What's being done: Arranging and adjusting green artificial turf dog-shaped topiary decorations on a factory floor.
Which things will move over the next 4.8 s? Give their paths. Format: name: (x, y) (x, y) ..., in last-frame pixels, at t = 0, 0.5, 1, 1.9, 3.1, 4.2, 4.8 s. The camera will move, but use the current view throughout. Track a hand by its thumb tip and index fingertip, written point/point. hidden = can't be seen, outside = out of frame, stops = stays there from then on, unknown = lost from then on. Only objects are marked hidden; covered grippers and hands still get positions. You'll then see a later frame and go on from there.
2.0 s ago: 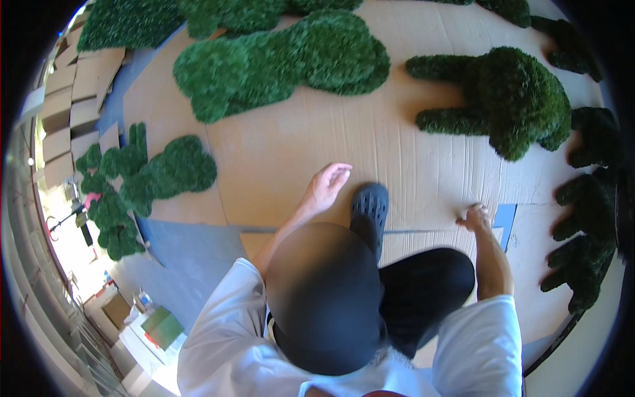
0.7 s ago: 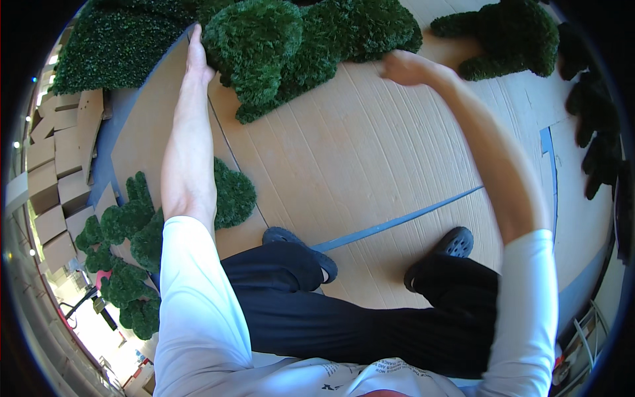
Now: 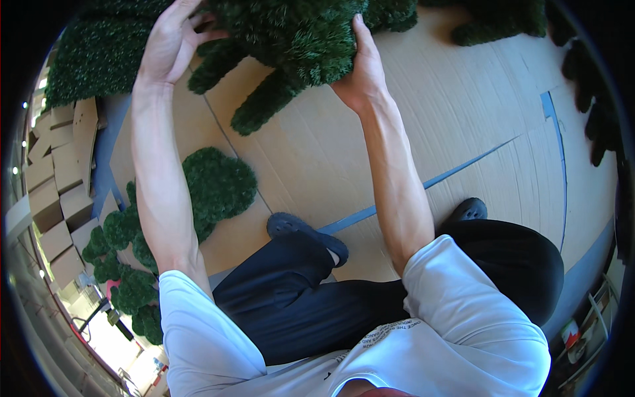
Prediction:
dark green turf dog topiary: (296, 35) (333, 14) (307, 46) (339, 39) (461, 63) stops
left hand: outside outside (218, 8)/(237, 7) outside (386, 50)/(375, 35) (203, 17)/(191, 28) outside/(181, 18)
right hand: (358, 17)/(321, 16) (422, 7)/outside (311, 48)/(320, 70) (351, 55)/(349, 76) (532, 20)/(526, 14) (497, 39)/(491, 27) (499, 40)/(495, 29)

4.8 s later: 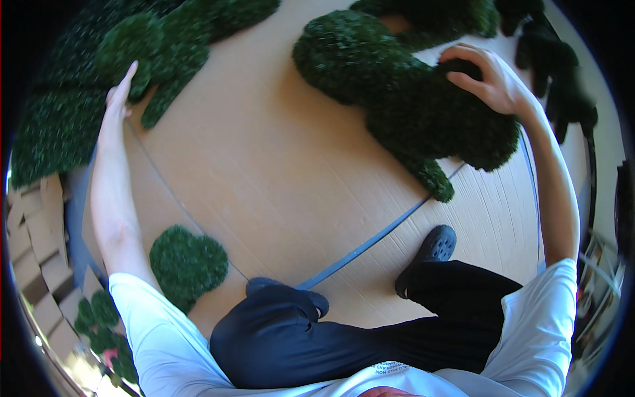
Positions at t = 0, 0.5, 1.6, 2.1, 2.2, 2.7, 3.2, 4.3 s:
large green turf dog topiary: (174, 42) (189, 33) (227, 100) (196, 197) (169, 216) (161, 231) (179, 191) (179, 188)
left hand: (137, 65)/(121, 88) (166, 42)/(158, 47) (172, 46)/(166, 65) (112, 152)/(131, 134) (94, 162)/(112, 145) (96, 198)/(111, 182) (106, 183)/(109, 172) (101, 188)/(109, 182)
right hand: (454, 75)/(448, 58) (448, 73)/(442, 56) (288, 25)/(291, 47) (265, 106)/(232, 107) (230, 133)/(211, 110) (182, 250)/(175, 193) (244, 147)/(246, 135) (259, 172)/(243, 183)

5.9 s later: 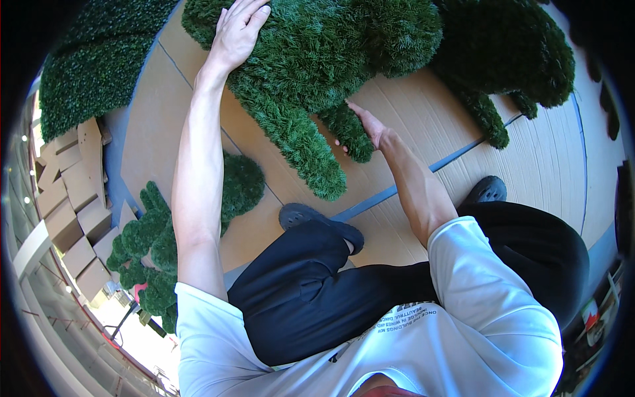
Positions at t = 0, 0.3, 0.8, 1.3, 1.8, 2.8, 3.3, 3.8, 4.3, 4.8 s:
large green turf dog topiary: (313, 55) (311, 50) (282, 65) (280, 91) (297, 60) (287, 47) stops
bright green turf dog topiary: (228, 194) (228, 194) (228, 194) (228, 194) (228, 194) (211, 212) (224, 185) (197, 139) (178, 137) (177, 136)
left hand: (265, 10)/outside (269, 9)/outside (204, 69)/(202, 65) (218, 69)/(238, 67) (235, 41)/(261, 42) (177, 269)/(182, 262) (207, 281)/(218, 263) (194, 217)/(210, 194) (183, 193)/(198, 197) (170, 186)/(183, 187)
right hand: (346, 99)/(331, 121) (345, 98)/(329, 120) (356, 72)/(350, 95) (357, 75)/(381, 83) (342, 83)/(335, 89) (352, 124)/(366, 135) (267, 185)/(285, 176) (227, 110)/(240, 111) (211, 100)/(223, 102) (244, 111)/(251, 110)

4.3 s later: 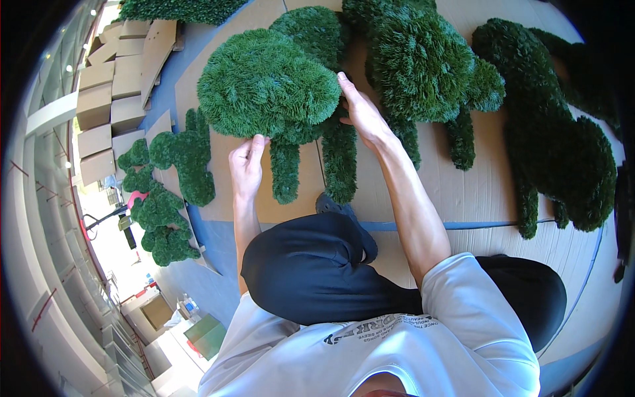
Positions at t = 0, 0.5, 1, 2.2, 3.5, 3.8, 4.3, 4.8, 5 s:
bright green turf dog topiary: (288, 84) (284, 82) (288, 91) (303, 115) (305, 119) (302, 119) (304, 119) (304, 117) (309, 115)
left hand: (258, 135)/(267, 146) (251, 122)/(258, 129) (242, 147)/(244, 152) (286, 124)/(267, 88) (294, 121)/(273, 87) (291, 120)/(272, 88) (295, 124)/(279, 90) (257, 132)/(240, 110) (253, 135)/(249, 118)
right hand: (339, 74)/(335, 77) (352, 96)/(352, 97) (331, 134)/(338, 130) (326, 82)/(334, 74) (307, 121)/(318, 83) (309, 117)/(318, 82) (310, 117)/(322, 83) (315, 120)/(326, 85) (349, 97)/(350, 88)

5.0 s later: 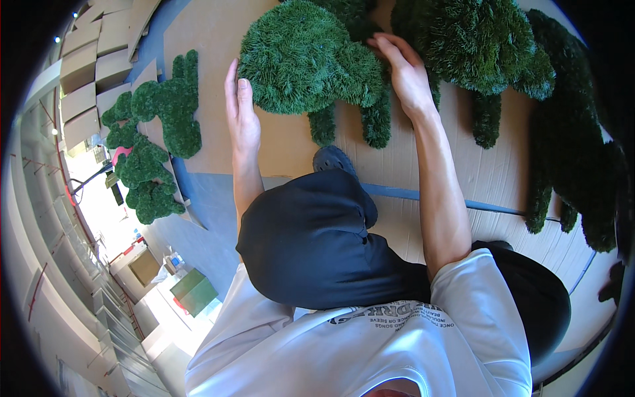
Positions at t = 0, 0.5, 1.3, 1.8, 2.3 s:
bright green turf dog topiary: (317, 58) (323, 53) (328, 38) (323, 35) (323, 35)
left hand: (247, 74)/(243, 56) (292, 60)/(251, 29) (271, 88)/(270, 60) (264, 183)/(275, 185) (219, 311)/(233, 323)
right hand: (373, 42)/(372, 33) (383, 47)/(365, 49) (406, 59)/(394, 68) (405, 279)/(417, 282) (249, 288)/(262, 304)

